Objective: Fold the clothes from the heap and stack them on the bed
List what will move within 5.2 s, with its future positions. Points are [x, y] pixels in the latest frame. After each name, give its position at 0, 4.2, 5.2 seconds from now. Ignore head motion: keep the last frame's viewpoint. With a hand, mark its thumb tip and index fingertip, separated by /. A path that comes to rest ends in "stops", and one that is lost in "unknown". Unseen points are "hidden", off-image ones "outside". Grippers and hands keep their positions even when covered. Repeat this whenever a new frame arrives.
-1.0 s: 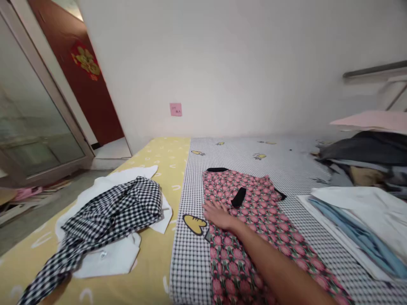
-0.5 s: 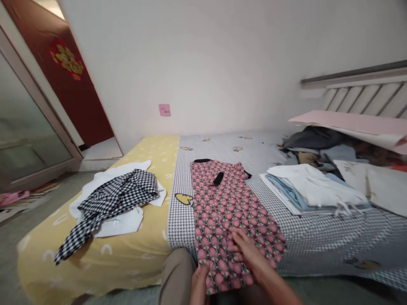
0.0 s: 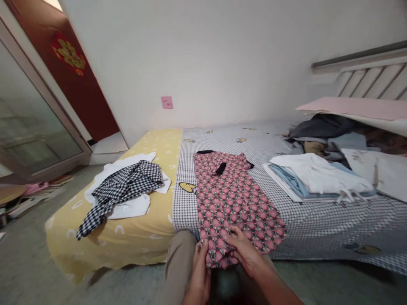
pink floral shirt with black collar: [231, 205] hidden [219, 216]
right hand: [224, 233]/[225, 231] [263, 215]/[261, 213] [260, 268]/[257, 266]

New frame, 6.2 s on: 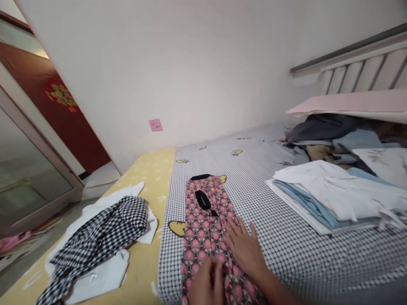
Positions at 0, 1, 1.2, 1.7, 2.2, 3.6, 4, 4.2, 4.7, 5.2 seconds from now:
pink floral shirt with black collar: [212, 239] [208, 232] [207, 227] [212, 226] [212, 226] [218, 255] [221, 257] stops
left hand: [213, 248]/[215, 250] [193, 203]/[197, 192] [193, 207]/[197, 202] [223, 200]/[220, 190] [223, 194]/[221, 185] outside/[240, 304] unknown
right hand: [224, 237]/[222, 223] [225, 239]/[222, 222] [225, 239]/[222, 222] [226, 239]/[223, 222] [227, 241]/[223, 225] outside outside outside [285, 298]/[268, 304] outside

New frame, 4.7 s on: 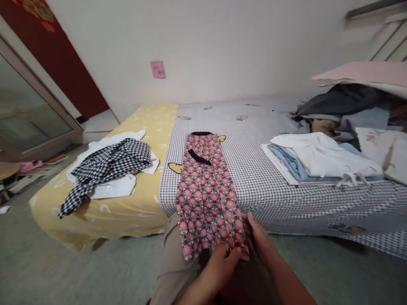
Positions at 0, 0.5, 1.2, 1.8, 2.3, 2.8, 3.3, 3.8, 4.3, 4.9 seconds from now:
pink floral shirt with black collar: [207, 191] [206, 190] [209, 201] [207, 199] [206, 196] [204, 196] [202, 189] [203, 191] [205, 180] [203, 172]
left hand: [242, 246]/[248, 258] [223, 245]/[221, 260] [180, 224]/[178, 228] [169, 242]/[166, 230] [195, 223]/[204, 206] [196, 224]/[204, 208] [199, 223]/[204, 209] [197, 223]/[204, 208] [190, 191]/[197, 182] [182, 175]/[186, 166]
right hand: [246, 211]/[233, 215] [225, 219]/[224, 214] [241, 224]/[240, 219] [260, 236]/[260, 227] [230, 214]/[228, 213] [220, 228]/[220, 235] [206, 160]/[206, 158] [203, 169]/[203, 159] [227, 156]/[222, 155] [218, 144]/[220, 144]

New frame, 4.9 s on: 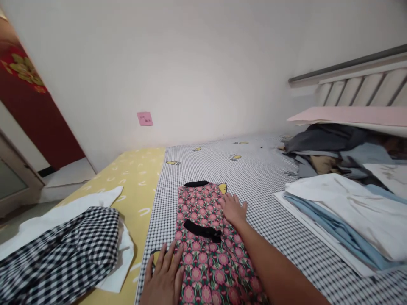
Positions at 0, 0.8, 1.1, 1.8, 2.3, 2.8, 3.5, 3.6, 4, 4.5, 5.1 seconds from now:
pink floral shirt with black collar: [210, 250] [217, 246] [215, 251] outside outside outside outside outside outside outside outside
left hand: [178, 268]/[184, 248] [177, 269]/[183, 247] [179, 270]/[184, 246] outside outside outside unknown
right hand: [223, 199]/[224, 196] [220, 187]/[221, 183] [210, 199]/[206, 188] outside outside outside unknown

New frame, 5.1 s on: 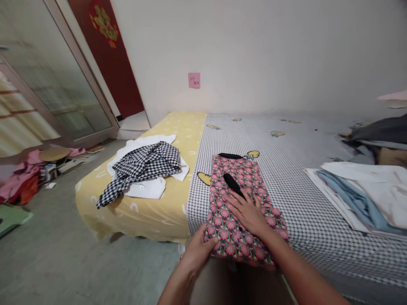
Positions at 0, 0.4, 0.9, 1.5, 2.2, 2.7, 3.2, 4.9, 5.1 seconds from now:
pink floral shirt with black collar: [240, 208] [239, 207] [235, 205] [239, 208] [236, 204] [235, 203] [237, 204] [236, 208] [238, 198]
left hand: [219, 240]/[217, 224] [206, 220]/[205, 206] [224, 213]/[225, 197] [242, 213]/[249, 201] [242, 210]/[241, 198] [240, 208]/[238, 196] [242, 209]/[238, 196] [206, 211]/[221, 207] unknown
right hand: [229, 207]/[223, 196] [228, 207]/[222, 195] [238, 198]/[232, 190] [277, 212]/[276, 212] [265, 220]/[259, 207] [289, 262]/[282, 250] [282, 252]/[284, 263] [265, 229]/[253, 214] [268, 223]/[257, 213]

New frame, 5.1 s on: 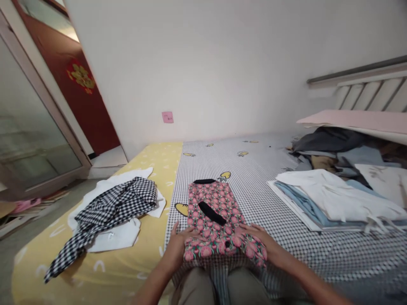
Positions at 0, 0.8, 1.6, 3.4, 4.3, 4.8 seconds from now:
pink floral shirt with black collar: [219, 225] [212, 213] [209, 211] [209, 192] [219, 223] [219, 236]
right hand: [245, 246]/[236, 237] [224, 194]/[222, 195] [214, 195]/[211, 184] [207, 179]/[206, 178] [237, 241]/[237, 234] [252, 218]/[249, 210]

